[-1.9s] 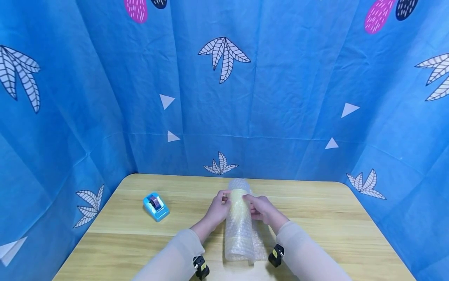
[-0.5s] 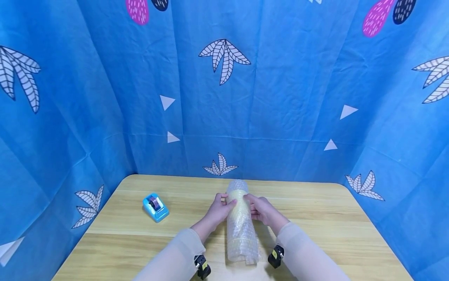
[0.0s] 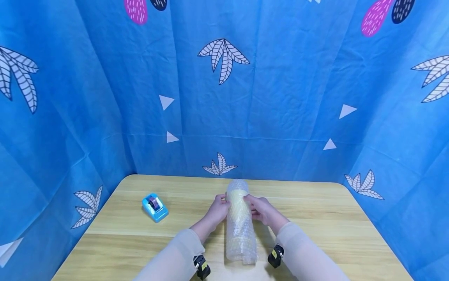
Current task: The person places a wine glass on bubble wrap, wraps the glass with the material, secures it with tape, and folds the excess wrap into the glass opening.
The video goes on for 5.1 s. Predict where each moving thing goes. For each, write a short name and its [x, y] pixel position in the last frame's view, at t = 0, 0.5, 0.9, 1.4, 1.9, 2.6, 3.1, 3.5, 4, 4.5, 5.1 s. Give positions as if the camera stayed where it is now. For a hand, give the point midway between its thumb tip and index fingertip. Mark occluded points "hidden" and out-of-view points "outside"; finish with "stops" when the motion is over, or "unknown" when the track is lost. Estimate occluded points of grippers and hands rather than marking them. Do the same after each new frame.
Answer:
right hand: [241, 203] [244, 203] [244, 205] [245, 204] [243, 202] [242, 204] [244, 204] [245, 204] [247, 205] [245, 204] [251, 205]

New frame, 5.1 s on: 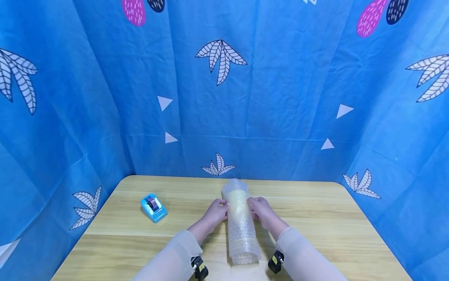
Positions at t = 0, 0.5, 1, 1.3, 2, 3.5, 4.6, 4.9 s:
right hand: [249, 204] [246, 205] [246, 207] [243, 204] [245, 203] [244, 203] [243, 204] [240, 206]

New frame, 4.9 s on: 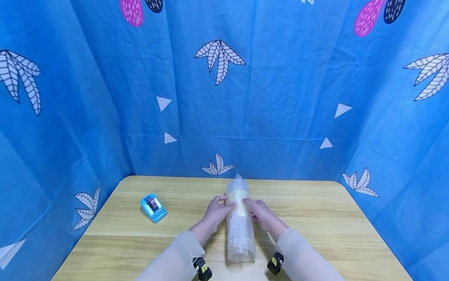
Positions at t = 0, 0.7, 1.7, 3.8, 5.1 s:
left hand: [229, 201] [230, 201] [232, 202] [150, 208] [151, 210]

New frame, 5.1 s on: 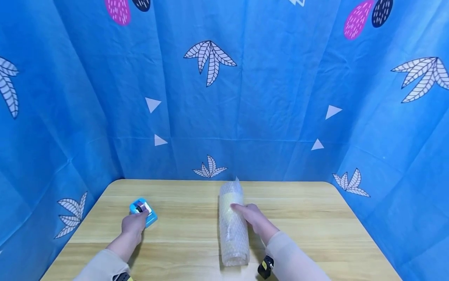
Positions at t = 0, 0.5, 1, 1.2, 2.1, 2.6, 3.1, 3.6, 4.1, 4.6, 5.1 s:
blue tape dispenser: [143, 212] [145, 209] [150, 206] stops
piece of clear tape: hidden hidden hidden hidden hidden hidden hidden hidden hidden [159, 215] [181, 213]
left hand: [140, 215] [141, 212] [139, 208] [141, 208] [147, 213] [148, 211] [151, 213] [150, 215] [154, 217] [162, 222] [182, 216]

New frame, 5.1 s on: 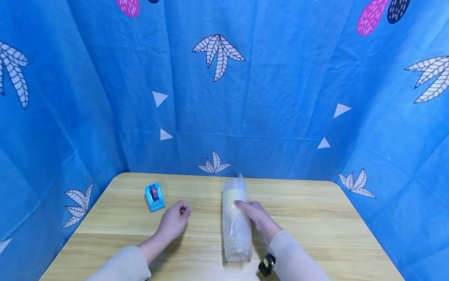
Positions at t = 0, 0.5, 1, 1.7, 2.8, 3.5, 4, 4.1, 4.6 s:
piece of clear tape: [186, 208] [204, 205] [220, 196] [234, 192] [238, 195] stops
left hand: [186, 211] [202, 203] [220, 195] [232, 192] [230, 197] [228, 199] stops
right hand: [237, 205] [237, 204] [236, 206] [235, 206] [234, 206] [235, 206] [237, 201] [237, 198] [236, 196]

